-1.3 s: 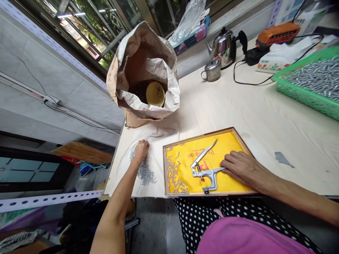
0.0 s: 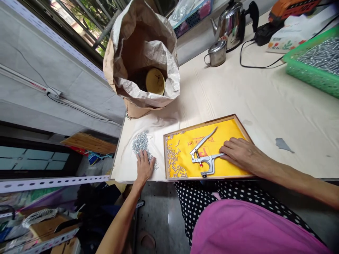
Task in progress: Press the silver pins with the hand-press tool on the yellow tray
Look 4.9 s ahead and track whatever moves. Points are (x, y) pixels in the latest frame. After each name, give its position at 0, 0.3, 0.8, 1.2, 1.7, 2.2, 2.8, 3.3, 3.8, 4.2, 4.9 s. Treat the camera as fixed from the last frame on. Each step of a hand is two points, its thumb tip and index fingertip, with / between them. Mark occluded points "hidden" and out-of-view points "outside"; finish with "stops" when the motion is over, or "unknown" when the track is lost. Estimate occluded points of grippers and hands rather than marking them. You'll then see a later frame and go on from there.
small silver pin: hidden hidden hidden (156, 157) (200, 163) (203, 165) stops
left hand: (154, 157)/(146, 150) (161, 143)/(157, 137) (152, 154)/(153, 155) (154, 157)/(155, 159) (203, 162)/(200, 166) (207, 164)/(201, 169) stops
right hand: (220, 154)/(224, 155) (220, 154)/(223, 154) (220, 155)/(224, 154) (220, 154)/(223, 154) (220, 153)/(222, 152) (222, 152)/(222, 152) (221, 151)/(221, 152) (221, 152)/(221, 152) (208, 133)/(207, 135) (208, 138)/(208, 133) (209, 128)/(210, 131)

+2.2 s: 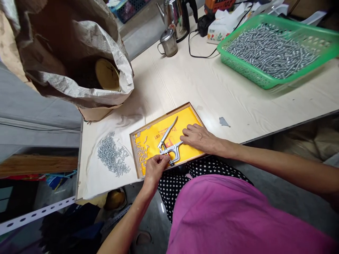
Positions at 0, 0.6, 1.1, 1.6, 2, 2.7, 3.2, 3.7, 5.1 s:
silver hand-press pliers: (169, 147) (169, 147) (169, 147) (170, 147) (171, 146) (171, 146) (171, 146) (175, 145) (178, 145)
left hand: (171, 155)/(169, 161) (171, 156)/(170, 161) (171, 156)/(170, 162) (170, 157)/(169, 160) (170, 157)/(169, 160) (172, 156)/(170, 160) (172, 155)/(171, 160) (174, 155)/(172, 159) (179, 155)/(174, 164)
right hand: (184, 140)/(184, 140) (183, 140)/(184, 141) (183, 140)/(184, 141) (170, 125)/(170, 127) (171, 130)/(171, 125) (170, 120)/(172, 123) (170, 122)/(172, 124) (179, 119)/(180, 122) (189, 120)/(188, 125)

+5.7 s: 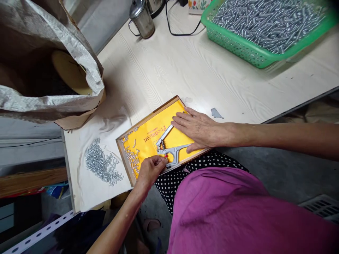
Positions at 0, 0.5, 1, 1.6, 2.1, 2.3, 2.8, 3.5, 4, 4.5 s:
silver hand-press pliers: (170, 148) (170, 148) (166, 141) (162, 139) (142, 154) (154, 154) (168, 147) (164, 147) (163, 148) (163, 151)
small silver pin: hidden hidden hidden hidden hidden hidden hidden (140, 154) (160, 161) (161, 164)
left hand: (170, 159)/(166, 166) (167, 156)/(163, 154) (169, 143)/(164, 132) (165, 144)/(165, 136) (152, 171)/(156, 167) (134, 168)/(138, 160) (101, 158)/(106, 155) (136, 155)/(138, 154) (159, 160)/(160, 161) (161, 163)/(161, 167)
right hand: (184, 151)/(171, 126) (182, 146)/(180, 132) (173, 137)/(171, 130) (166, 143)/(166, 128) (149, 129)/(155, 131) (160, 128)/(167, 127) (173, 125)/(180, 124) (168, 120)/(173, 122) (169, 119)/(173, 122) (167, 132)/(165, 124)

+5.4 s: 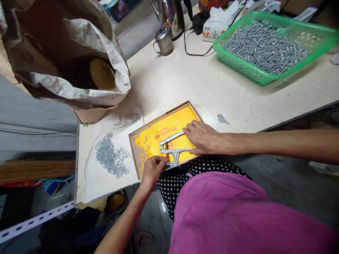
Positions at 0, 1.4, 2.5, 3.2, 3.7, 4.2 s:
silver hand-press pliers: (173, 149) (177, 140) (173, 146) (170, 148) stops
small silver pin: hidden hidden hidden (128, 148) (132, 153) (97, 168)
left hand: (169, 157)/(166, 165) (182, 140)/(179, 134) (118, 150)/(122, 153) (127, 145)/(127, 148) (134, 156)/(132, 157) (102, 165)/(102, 165)
right hand: (190, 149)/(187, 134) (182, 141)/(182, 132) (179, 121)/(182, 123) (145, 136)/(145, 135) (127, 151)/(132, 153) (113, 157)/(113, 157)

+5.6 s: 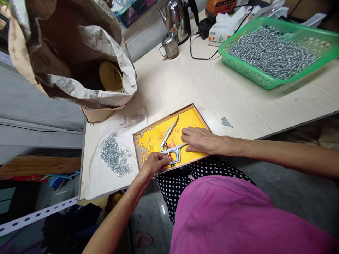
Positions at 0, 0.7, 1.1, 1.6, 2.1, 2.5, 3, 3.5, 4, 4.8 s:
silver hand-press pliers: (172, 147) (172, 148) (172, 147) (178, 142) (174, 140) (166, 143) (172, 151) (173, 152) (170, 157) (170, 157)
left hand: (176, 160)/(169, 163) (177, 160)/(168, 166) (170, 158)/(168, 165) (183, 145)/(178, 132) (177, 142)/(174, 135) (169, 149)/(167, 151) (124, 153)/(128, 153) (122, 152)/(125, 153) (128, 163)/(129, 164) (112, 182)/(114, 185)
right hand: (187, 147)/(183, 141) (183, 144)/(174, 131) (186, 144)/(183, 132) (186, 145)/(183, 133) (180, 138)/(179, 132) (167, 123)/(169, 126) (179, 126)/(179, 128) (177, 127)/(178, 127) (124, 162)/(128, 162) (117, 168)/(121, 170)

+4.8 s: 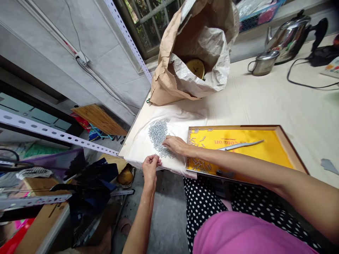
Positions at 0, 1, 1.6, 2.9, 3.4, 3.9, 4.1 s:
left hand: (160, 153)/(156, 157) (164, 142)/(160, 144) (157, 151)/(157, 152) (170, 153)/(172, 154) (168, 143)/(163, 144) unknown
right hand: (165, 145)/(165, 148) (165, 142)/(163, 143) (173, 150)/(173, 152) (174, 144)/(173, 148) (163, 140)/(163, 143) (162, 142)/(162, 146) (169, 143)/(168, 147)

